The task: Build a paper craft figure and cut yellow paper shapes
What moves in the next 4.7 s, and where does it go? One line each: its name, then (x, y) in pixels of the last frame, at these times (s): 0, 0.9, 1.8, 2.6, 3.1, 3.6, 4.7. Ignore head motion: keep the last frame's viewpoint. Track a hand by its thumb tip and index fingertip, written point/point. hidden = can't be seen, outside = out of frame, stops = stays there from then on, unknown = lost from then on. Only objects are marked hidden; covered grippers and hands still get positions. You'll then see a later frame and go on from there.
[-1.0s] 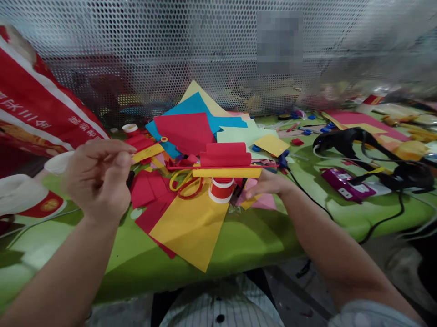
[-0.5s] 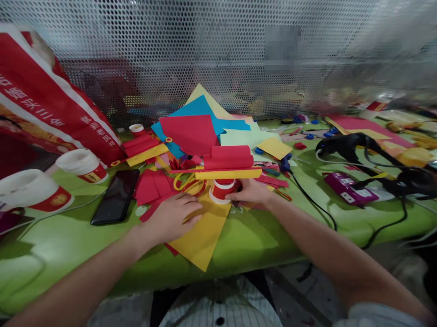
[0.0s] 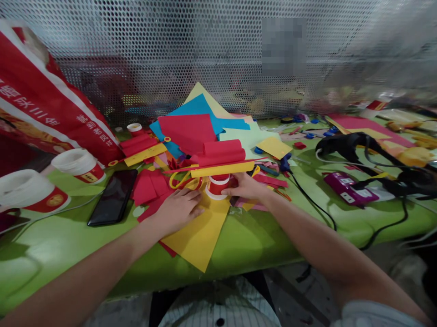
left hand: (202, 209)/(202, 199) (207, 178)/(196, 164) (205, 170)/(193, 154) (182, 172)/(181, 166) (182, 172)/(186, 170) (183, 171)/(185, 172) (185, 169)/(184, 175)
right hand: (222, 194)/(218, 175) (225, 187)/(219, 170) (253, 159)/(252, 155) (232, 165)/(233, 160) (230, 162)/(224, 153) (227, 164)/(225, 153) (226, 166)/(226, 154)

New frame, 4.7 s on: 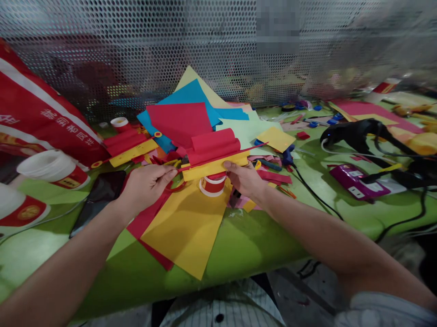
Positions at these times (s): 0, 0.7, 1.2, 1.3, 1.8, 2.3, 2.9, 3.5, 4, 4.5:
left hand: (175, 172)/(176, 177) (176, 171)/(175, 181) (175, 171)/(166, 186) (176, 171)/(166, 186) (176, 176)/(173, 162) (161, 177)/(159, 189) (191, 178)/(188, 175) (196, 173)/(193, 175) (193, 174)/(188, 173) (191, 181)/(180, 175)
right hand: (223, 165)/(223, 151) (223, 165)/(222, 152) (225, 165)/(224, 150) (225, 165)/(223, 151) (242, 162)/(233, 152) (252, 154)/(253, 156) (235, 169)/(232, 161) (235, 171)/(230, 163) (241, 166)/(240, 163) (252, 160)/(247, 152)

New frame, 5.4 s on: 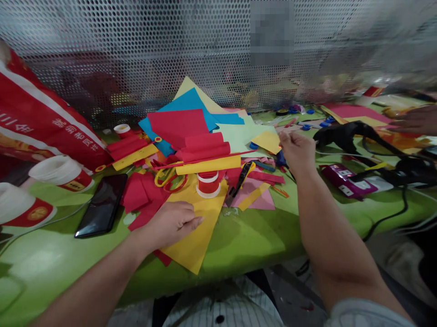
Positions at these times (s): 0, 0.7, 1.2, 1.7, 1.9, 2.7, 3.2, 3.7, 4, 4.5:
paper cup craft figure with red and yellow rolls: (208, 163) (208, 163) (208, 163) (208, 163) (208, 163) (209, 160) (206, 162) (185, 130) (172, 130) hidden
left hand: (201, 218)/(182, 231) (214, 237)/(191, 241) (138, 182)/(137, 190) (146, 184)/(143, 181) (145, 183)/(146, 187) (171, 196)/(170, 199) (209, 193)/(199, 175) (187, 154)/(183, 146) (176, 142)/(176, 146) unknown
right hand: (278, 133)/(280, 148) (274, 139)/(281, 153) (266, 145)/(265, 149) (264, 146)/(262, 150) (261, 147)/(264, 145) (250, 159)/(247, 158) (211, 190)/(206, 172) (183, 154)/(184, 145) (173, 140)/(177, 145) (188, 158)/(191, 159)

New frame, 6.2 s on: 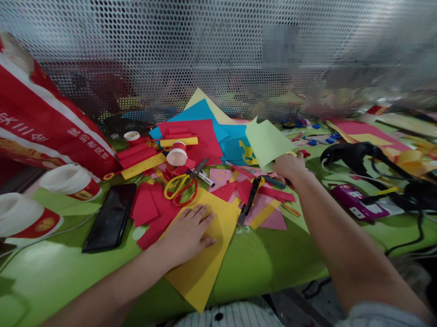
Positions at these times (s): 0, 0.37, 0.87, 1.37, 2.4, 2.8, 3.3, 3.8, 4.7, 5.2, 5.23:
small yellow paper sheet: (249, 154) (248, 154) (235, 160) (231, 162) (178, 149) (157, 144) (162, 146) (156, 139) (224, 182) (220, 195) (221, 195)
pale green paper sheet: (268, 143) (256, 152) stops
left hand: (213, 240)/(214, 217) (215, 219)/(217, 203) (223, 177)/(227, 174) (222, 177)/(223, 177) unknown
right hand: (279, 167)/(275, 169) (250, 167)/(240, 158) (236, 185)/(225, 184) (251, 167)/(246, 164) (221, 155)/(216, 152) (209, 167)/(198, 157) (216, 133)/(216, 129) (215, 130)/(215, 125) (229, 182)/(228, 176) (222, 196)/(217, 189) (222, 196)/(217, 189)

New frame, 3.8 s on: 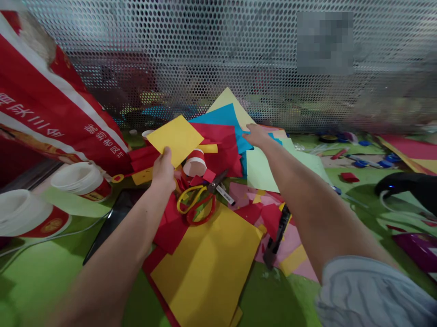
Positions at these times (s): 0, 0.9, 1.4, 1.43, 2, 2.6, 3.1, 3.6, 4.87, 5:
small yellow paper sheet: (175, 140) (251, 205) (244, 220) (245, 220) (252, 255) (292, 205) (248, 240) (244, 226) (242, 226) (232, 199)
left hand: (169, 147)/(175, 146) (220, 207)/(224, 190) (240, 233)/(233, 230) (241, 235)/(234, 230) (234, 229)/(230, 245) (245, 257)/(248, 254) (239, 235)/(237, 228) (229, 224)/(227, 211) (241, 250)/(244, 242) (225, 227)/(224, 221)
right hand: (241, 136)/(242, 129) (265, 214)/(261, 202) (253, 231)/(244, 216) (252, 231)/(244, 216) (261, 256)/(250, 242) (294, 212)/(283, 201) (261, 227)/(247, 218) (259, 245)/(250, 231) (253, 246)/(253, 241) (266, 229)/(266, 228)

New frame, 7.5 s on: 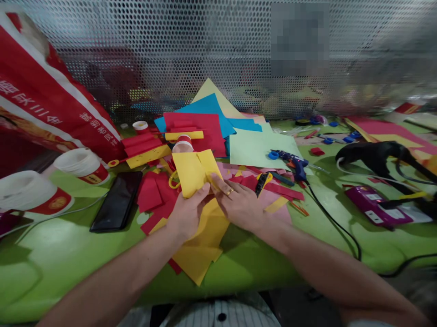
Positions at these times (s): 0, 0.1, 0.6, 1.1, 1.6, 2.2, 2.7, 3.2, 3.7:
small yellow paper sheet: (197, 171) (196, 171) (195, 164) (208, 164) (221, 169) (218, 170) (215, 168) stops
left hand: (209, 183)/(207, 173) (211, 186)/(208, 175) (214, 186)/(209, 176) (210, 183)/(209, 178) (216, 187)/(218, 189) (219, 190)/(215, 183) (206, 183)/(204, 183) (212, 182)/(209, 178) (210, 181)/(208, 185)
right hand: (220, 195)/(210, 189) (215, 199)/(209, 195) (218, 205)/(210, 200) (229, 181)/(232, 163) (233, 172)/(228, 172) (232, 174)/(229, 175) (231, 175)/(228, 174) (225, 179)/(226, 178) (226, 179)/(225, 176)

